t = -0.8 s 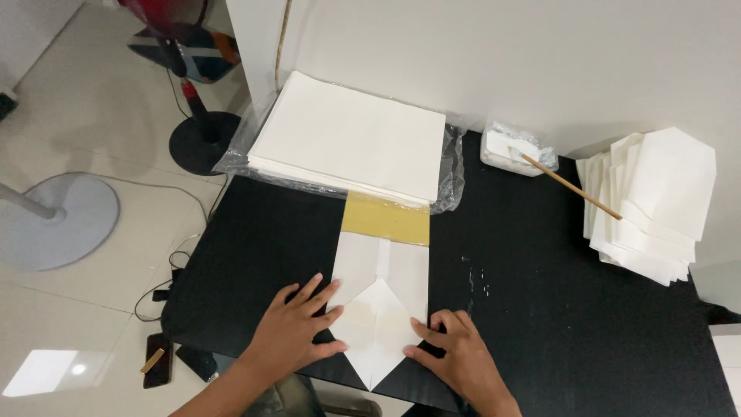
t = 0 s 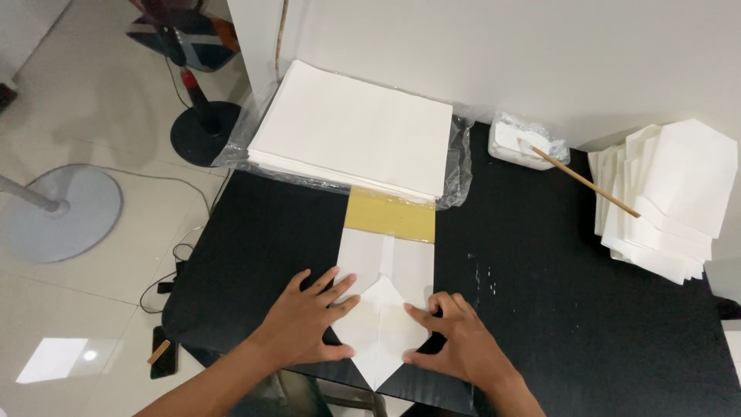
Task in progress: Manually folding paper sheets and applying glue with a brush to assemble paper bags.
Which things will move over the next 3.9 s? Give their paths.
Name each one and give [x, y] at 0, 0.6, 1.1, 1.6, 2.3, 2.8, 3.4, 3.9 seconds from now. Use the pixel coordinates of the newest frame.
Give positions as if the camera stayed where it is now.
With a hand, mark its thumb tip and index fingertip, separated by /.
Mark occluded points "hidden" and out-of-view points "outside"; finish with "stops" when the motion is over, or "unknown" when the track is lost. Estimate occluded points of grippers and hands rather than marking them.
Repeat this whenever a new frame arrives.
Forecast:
left hand: [351, 352]/[357, 296] [364, 366]/[369, 288] [373, 386]/[379, 279] [367, 386]/[380, 281] [371, 377]/[375, 332] [367, 347]/[367, 327] [367, 299]/[369, 281] [374, 317]/[373, 318]
right hand: [405, 354]/[401, 304] [383, 369]/[396, 295] [365, 385]/[383, 287] [368, 395]/[385, 284] [367, 387]/[377, 296] [370, 391]/[375, 334] [397, 306]/[401, 304] [393, 323]/[389, 317]

